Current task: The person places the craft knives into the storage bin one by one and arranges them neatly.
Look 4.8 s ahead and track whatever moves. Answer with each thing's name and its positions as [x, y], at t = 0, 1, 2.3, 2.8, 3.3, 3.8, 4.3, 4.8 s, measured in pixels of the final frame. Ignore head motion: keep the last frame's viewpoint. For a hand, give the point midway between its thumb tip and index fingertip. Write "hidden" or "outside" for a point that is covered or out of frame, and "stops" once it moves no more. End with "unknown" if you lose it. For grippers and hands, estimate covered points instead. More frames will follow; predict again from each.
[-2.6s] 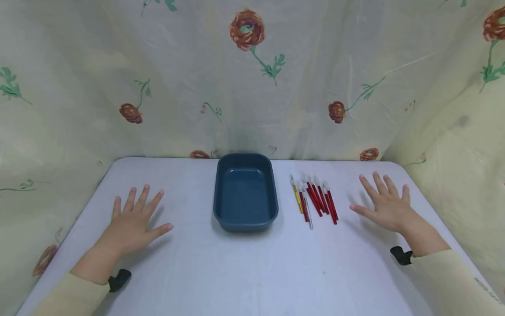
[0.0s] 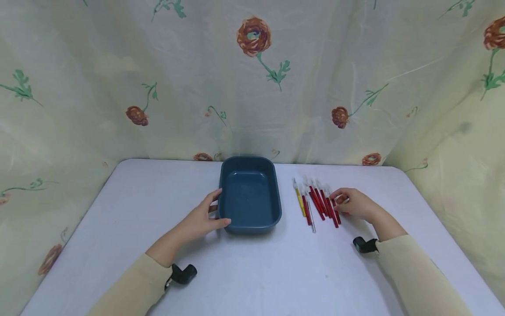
red craft knife with clear cap: [335, 206] [339, 204] [298, 179] [268, 177] [246, 184] [235, 188] [233, 193] [229, 198]
right hand: [332, 201] [335, 198] [297, 174] [270, 174] [249, 180] [240, 185] [238, 190] [238, 190]

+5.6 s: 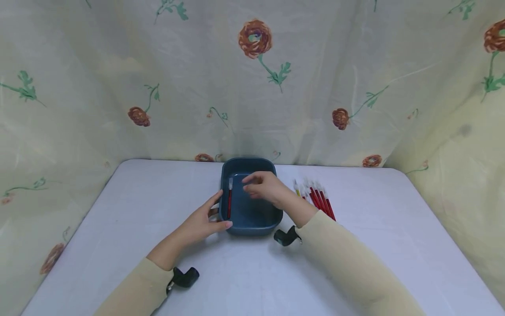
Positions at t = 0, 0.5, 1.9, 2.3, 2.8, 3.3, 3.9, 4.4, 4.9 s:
red craft knife with clear cap: [330, 208] [330, 208] [330, 208] [330, 208] [331, 210] [333, 210] [335, 208] [333, 201] [322, 195]
right hand: [250, 183] [269, 177] [327, 190] [329, 198] [329, 201] [329, 203] [331, 201] [329, 194] [319, 186]

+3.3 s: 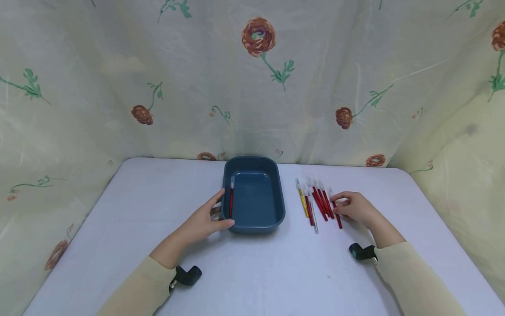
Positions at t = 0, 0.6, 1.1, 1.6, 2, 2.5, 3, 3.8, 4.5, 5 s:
red craft knife with clear cap: [336, 210] [338, 208] [336, 201] [325, 194] [309, 189] [287, 183] [266, 183] [244, 189] [239, 191] [238, 194]
right hand: [331, 203] [334, 200] [332, 193] [322, 186] [308, 181] [289, 177] [269, 178] [249, 184] [244, 187] [244, 188]

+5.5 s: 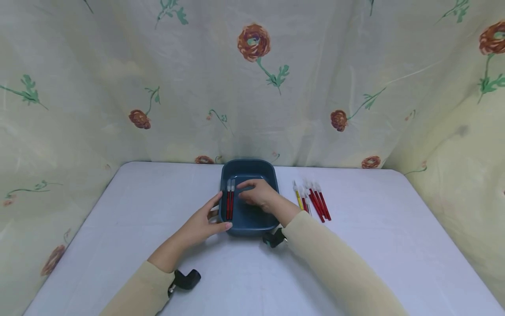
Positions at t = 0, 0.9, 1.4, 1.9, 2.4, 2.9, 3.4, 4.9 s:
red craft knife with clear cap: [323, 202] [323, 202] [323, 202] [323, 202] [323, 202] [322, 203] [327, 204] [298, 191]
right hand: [245, 189] [272, 183] [293, 185] [314, 191] [323, 197] [324, 199] [325, 201] [302, 186]

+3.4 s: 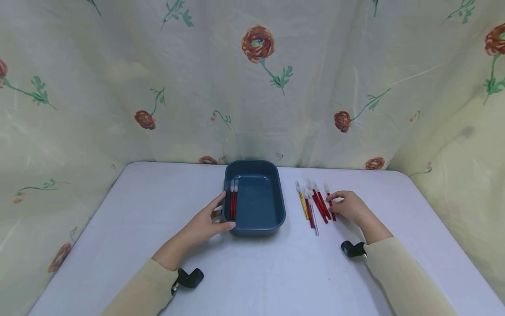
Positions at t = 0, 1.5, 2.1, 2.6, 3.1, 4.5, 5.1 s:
red craft knife with clear cap: [331, 203] [305, 189] [287, 183] [270, 183] [255, 186] [242, 195] [241, 200]
right hand: [328, 202] [306, 186] [290, 182] [274, 183] [260, 186] [248, 194] [248, 194]

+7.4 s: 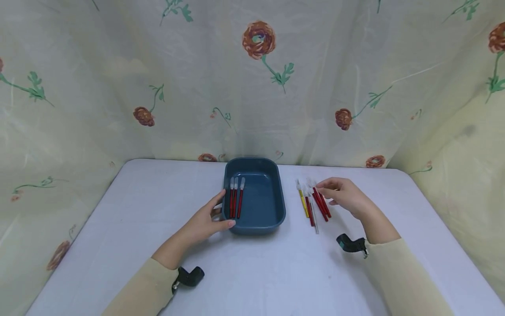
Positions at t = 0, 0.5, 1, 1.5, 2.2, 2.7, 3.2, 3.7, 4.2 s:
red craft knife with clear cap: [323, 201] [323, 201] [324, 200] [325, 199] [328, 199] [324, 193] [309, 188] [293, 187] [275, 186]
right hand: [319, 187] [324, 194] [323, 196] [324, 199] [326, 197] [322, 191] [309, 185] [294, 185] [277, 185]

